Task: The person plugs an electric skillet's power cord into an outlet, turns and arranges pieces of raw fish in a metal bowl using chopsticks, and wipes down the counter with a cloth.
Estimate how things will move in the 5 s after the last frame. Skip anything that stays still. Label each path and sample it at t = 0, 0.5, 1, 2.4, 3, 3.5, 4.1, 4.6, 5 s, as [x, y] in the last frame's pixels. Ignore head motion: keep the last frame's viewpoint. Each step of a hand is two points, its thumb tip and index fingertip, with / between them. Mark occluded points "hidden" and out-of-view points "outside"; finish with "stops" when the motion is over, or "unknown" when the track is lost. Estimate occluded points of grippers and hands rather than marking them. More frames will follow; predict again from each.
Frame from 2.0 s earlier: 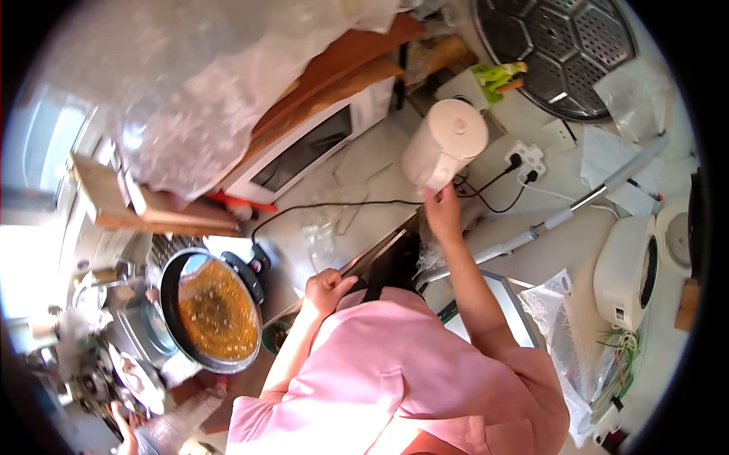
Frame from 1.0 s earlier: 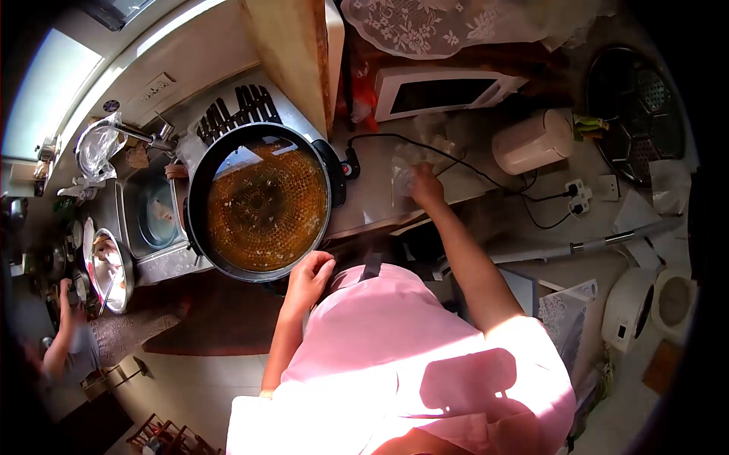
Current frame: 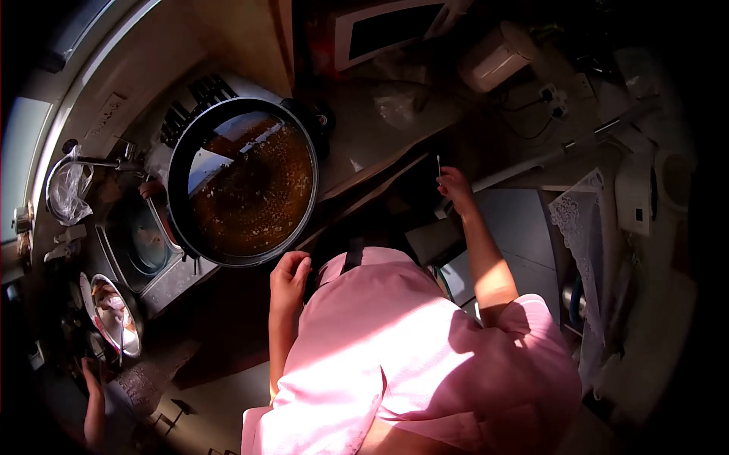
small white stick: [439, 167] [453, 265] hidden hidden hidden hidden hidden hidden hidden
brown cabinet door: [382, 191] [382, 191] [382, 191] [324, 239] [277, 292] hidden hidden hidden hidden
pair of black chopsticks: [191, 263] [191, 263] [191, 263] [191, 263] [191, 263] [191, 263] [191, 263] [183, 248] [173, 246]
left hand: [309, 260]/[308, 257] [367, 234]/[364, 230] [325, 245]/[323, 243] [316, 344]/[324, 346] [291, 377]/[295, 378] [266, 374]/[273, 378] [245, 369]/[246, 368] [194, 372]/[196, 371] [197, 369]/[200, 368]
right hand: [438, 178]/[438, 174] [460, 263]/[459, 263] [460, 197]/[460, 198] [342, 240]/[339, 235] [284, 325]/[280, 317] [262, 310]/[259, 303] [223, 298]/[219, 289] [191, 256]/[185, 248] [185, 256]/[182, 254]

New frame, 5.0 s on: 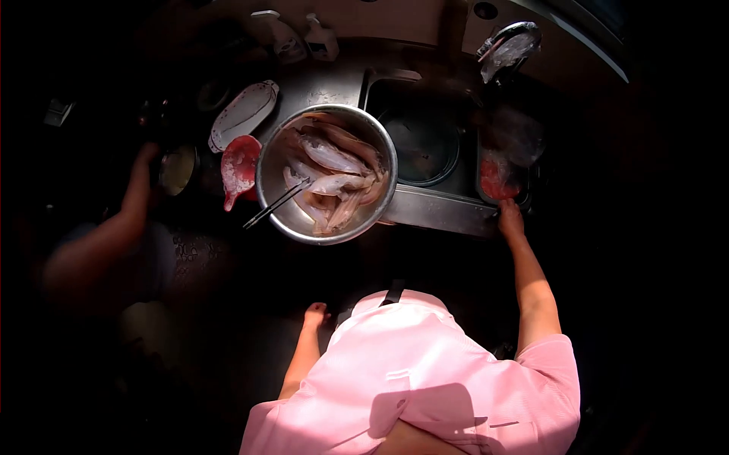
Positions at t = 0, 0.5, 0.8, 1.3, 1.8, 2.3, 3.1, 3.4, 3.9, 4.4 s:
pair of black chopsticks: [501, 194] [496, 181] [493, 173] [499, 149] [491, 169] [495, 162] [440, 158] [431, 153] [420, 150] [412, 165]
left hand: [323, 304]/[324, 305] [315, 279]/[319, 282] [301, 259]/[310, 266] [307, 255]/[310, 252] [311, 260]/[314, 257] [334, 313]/[335, 314] [344, 324]/[347, 324] [350, 325]/[354, 326] [346, 323]/[349, 324] [342, 319]/[344, 319]
right hand: [505, 213]/[501, 207] [497, 189]/[497, 182] [493, 176]/[489, 166] [496, 147]/[496, 141] [488, 164]/[490, 163] [497, 161]/[496, 156] [447, 147]/[444, 151] [438, 143]/[434, 145] [438, 142]/[432, 143] [428, 157]/[424, 160]

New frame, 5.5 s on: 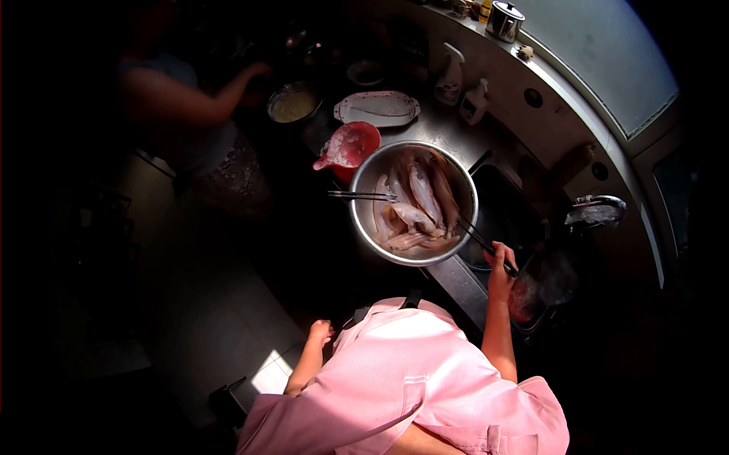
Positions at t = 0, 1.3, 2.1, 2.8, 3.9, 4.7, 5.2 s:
pair of black chopsticks: [486, 245] [483, 247] [477, 245] [467, 242] [464, 245] [416, 211] [430, 143]
left hand: [329, 321]/[330, 322] [317, 308]/[322, 313] unknown
right hand: [501, 247]/[495, 244] [495, 248]/[489, 246] [489, 245]/[482, 243] [480, 244]/[474, 243] [476, 247]/[470, 246] [435, 218]/[424, 213] [435, 142]/[431, 138]

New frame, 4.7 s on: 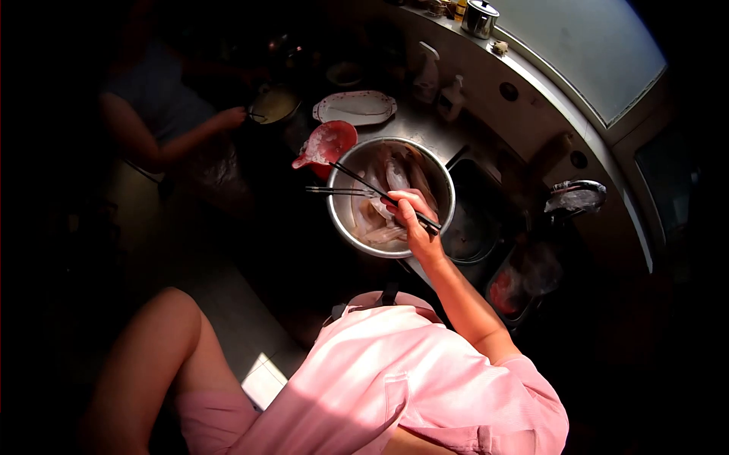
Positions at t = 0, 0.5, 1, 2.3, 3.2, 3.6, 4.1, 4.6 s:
pair of black chopsticks: [386, 197] [402, 135] [400, 236] [388, 247] [390, 253] stops
right hand: [404, 203]/[394, 199] [406, 133]/[402, 131] [419, 226]/[408, 227] [420, 234]/[409, 241] [423, 239]/[411, 246] [426, 238]/[413, 245] unknown

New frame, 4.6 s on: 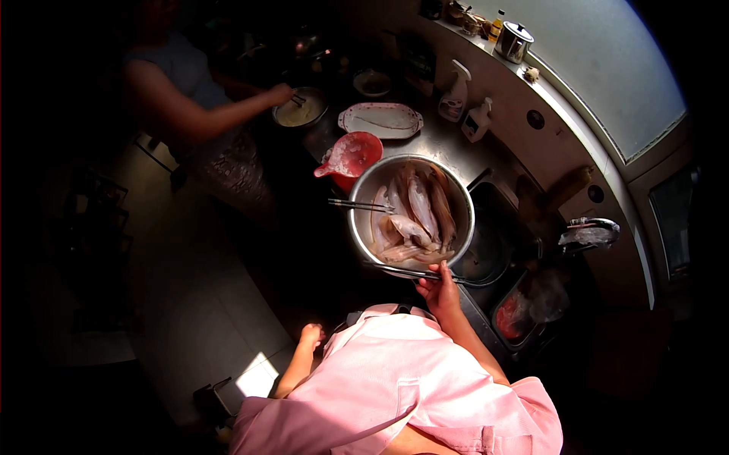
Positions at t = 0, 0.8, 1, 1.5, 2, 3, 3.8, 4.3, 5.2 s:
pair of black chopsticks: [412, 273] [412, 274] [412, 274] [411, 275] [417, 271] [495, 266] [451, 254] [400, 237] [403, 223]
pair of black chopsticks: [360, 205] [360, 205] [360, 205] [360, 205] [360, 205] [360, 211] [413, 257] [400, 243] [418, 226]
left hand: [320, 324]/[321, 326] [321, 326]/[321, 326] [321, 326]/[322, 326] [320, 326]/[322, 327] [320, 319]/[322, 319] [354, 201]/[358, 202] [423, 271]/[428, 259] [402, 259]/[402, 220] [406, 240]/[418, 215]
right hand: [446, 263]/[433, 268] [444, 266]/[432, 270] [444, 265]/[432, 270] [442, 266]/[429, 270] [447, 265]/[436, 269] [519, 276]/[509, 273] [455, 264]/[452, 260] [390, 255]/[406, 226] [405, 245]/[416, 215]

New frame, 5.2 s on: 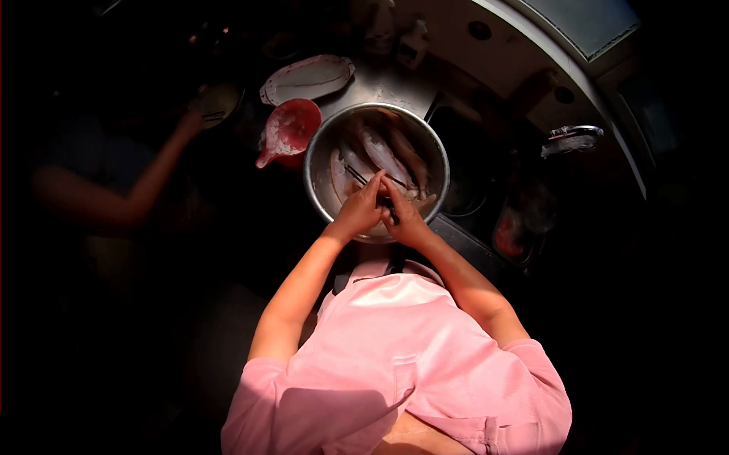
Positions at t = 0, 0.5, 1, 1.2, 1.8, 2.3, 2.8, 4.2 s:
pair of black chopsticks: [374, 191] [412, 205] [446, 145] [442, 150] [413, 151] [411, 207] [369, 201] [406, 198]
pair of black chopsticks: [390, 184] [322, 185] [324, 180] [323, 177] [310, 178] [310, 176] [310, 173] [304, 183]
raw fish pieces: [379, 163] [379, 163] [379, 163] [379, 163] [372, 177] stops
left hand: [383, 206]/[386, 176] [310, 177]/[318, 174] [307, 179]/[313, 181] [307, 175]/[310, 177] [300, 166]/[302, 164] [301, 163]/[304, 161] [310, 164]/[306, 159] [312, 170]/[309, 162]
right hand: [384, 213]/[385, 178] [416, 202]/[415, 198] [444, 144]/[443, 143] [438, 141]/[438, 142] [407, 143]/[406, 150] [404, 206]/[405, 201] [369, 209]/[366, 202] [403, 197]/[403, 194]

